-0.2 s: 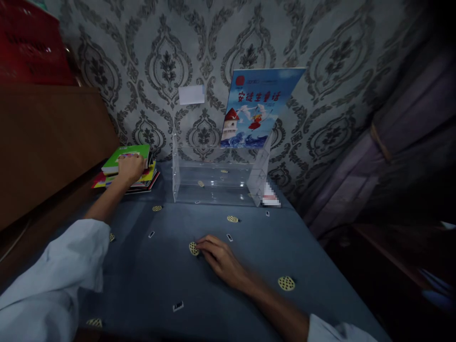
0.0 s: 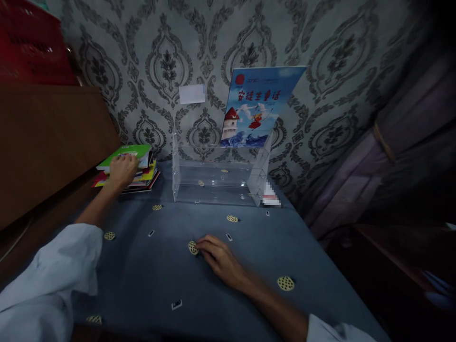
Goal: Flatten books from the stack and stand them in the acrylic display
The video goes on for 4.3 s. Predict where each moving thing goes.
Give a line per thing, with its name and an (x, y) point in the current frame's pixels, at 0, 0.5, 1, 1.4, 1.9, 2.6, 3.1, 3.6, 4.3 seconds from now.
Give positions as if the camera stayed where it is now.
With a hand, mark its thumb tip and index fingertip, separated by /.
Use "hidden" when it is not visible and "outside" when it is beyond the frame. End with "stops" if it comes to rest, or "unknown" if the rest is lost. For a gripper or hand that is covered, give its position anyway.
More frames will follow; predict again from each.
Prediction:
green Journey to the West book: (125, 158) (128, 156) (125, 164) (124, 167) (128, 170) (132, 179) (130, 186) (131, 161) (122, 175)
left hand: (138, 161)/(133, 163) (124, 169)/(125, 163) (125, 177)/(132, 163) (129, 184)/(132, 169) (130, 189)/(132, 173) (131, 202)/(140, 187) (125, 211)/(139, 191) (128, 176)/(131, 165) (118, 199)/(124, 179)
right hand: (202, 250)/(192, 250) (202, 250)/(192, 250) (201, 250)/(192, 251) (201, 250)/(192, 251) (152, 178)/(145, 185) (204, 254)/(196, 240) stops

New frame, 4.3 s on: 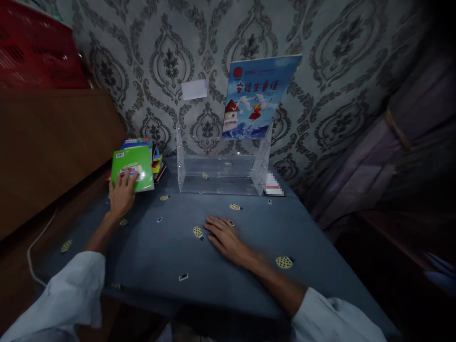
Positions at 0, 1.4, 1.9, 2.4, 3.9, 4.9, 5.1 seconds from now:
green Journey to the West book: (133, 169) (175, 231) (224, 234) (229, 238) stops
left hand: (130, 189)/(135, 172) (168, 261)/(178, 237) (221, 270)/(231, 242) (213, 213)/(216, 204) (219, 212)/(221, 203) (223, 214)/(226, 203) (223, 215)/(228, 204)
right hand: (209, 236)/(202, 227) (213, 231)/(207, 219) (242, 218)/(238, 209) (247, 212)/(243, 202) (225, 215)/(218, 206) (245, 203)/(237, 194) (245, 200)/(237, 193)

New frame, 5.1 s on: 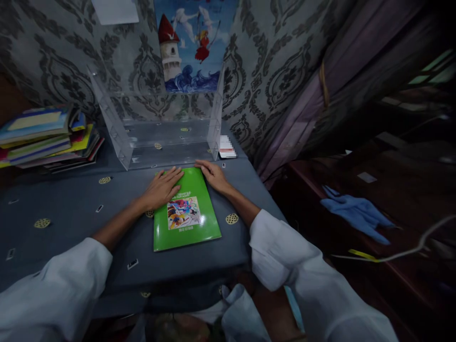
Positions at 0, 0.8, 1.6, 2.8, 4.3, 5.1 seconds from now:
left hand: (179, 186)/(184, 174) (198, 186)/(205, 178) (175, 179)/(179, 173) (182, 185)/(180, 173) (197, 180)/(204, 172) (202, 189)/(209, 181)
right hand: (201, 167)/(193, 161) (200, 162)/(193, 161) (197, 175)/(191, 169) (192, 182)/(190, 172) (201, 191)/(196, 181) (207, 198)/(197, 192)

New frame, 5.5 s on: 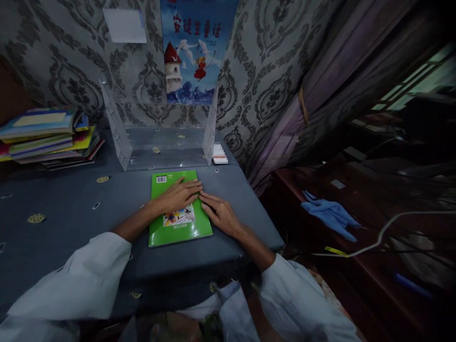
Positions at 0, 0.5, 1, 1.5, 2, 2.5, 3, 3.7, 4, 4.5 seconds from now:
left hand: (197, 196)/(204, 189) (199, 204)/(205, 196) (202, 225)/(210, 215) (204, 241)/(212, 225) (211, 245)/(211, 223) (212, 250)/(210, 225) (204, 257)/(201, 230) (177, 265)/(178, 237) (169, 265)/(171, 239) (167, 265)/(169, 245)
right hand: (201, 205)/(194, 196) (206, 222)/(197, 210) (211, 240)/(201, 223) (216, 249)/(207, 232) (216, 247)/(207, 232) (216, 247)/(206, 233) (216, 248)/(206, 233) (216, 248)/(205, 233) (216, 248)/(205, 234) (170, 273)/(156, 247)

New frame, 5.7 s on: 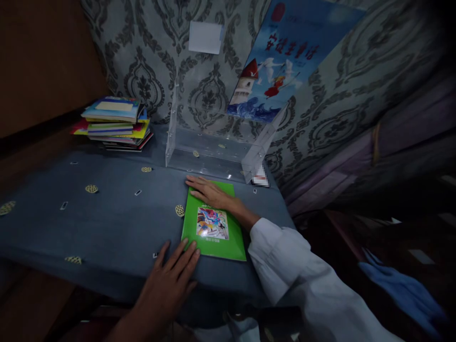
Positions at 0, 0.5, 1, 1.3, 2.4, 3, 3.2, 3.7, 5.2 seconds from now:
green Journey to the West book: (212, 219) (212, 219) (212, 219) (214, 227) (210, 276) (208, 258) (215, 239) (247, 205) (212, 217)
left hand: (192, 272)/(201, 252) (191, 272)/(200, 252) (189, 275)/(198, 253) (189, 279)/(197, 255) (181, 282)/(197, 260) (174, 236)/(183, 214) (185, 215)/(189, 195) (227, 159)/(219, 156) (193, 189)/(194, 182)
right hand: (190, 193)/(183, 183) (211, 192)/(207, 181) (222, 195)/(220, 185) (227, 203)/(225, 191) (241, 291)/(249, 259) (269, 301)/(265, 277) (273, 286)/(272, 267) (279, 262)/(266, 256) (225, 214)/(221, 212)

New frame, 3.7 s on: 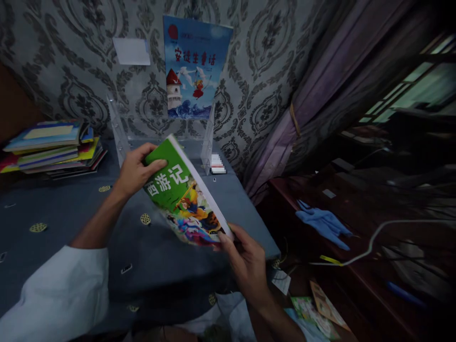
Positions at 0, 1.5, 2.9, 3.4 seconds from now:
green Journey to the West book: (185, 195) (178, 215) stops
left hand: (165, 161)/(161, 159) (156, 195)/(157, 188) (170, 198)/(172, 184) unknown
right hand: (217, 232)/(212, 231) (186, 209)/(184, 207) (177, 203)/(173, 191) (179, 198)/(175, 186)

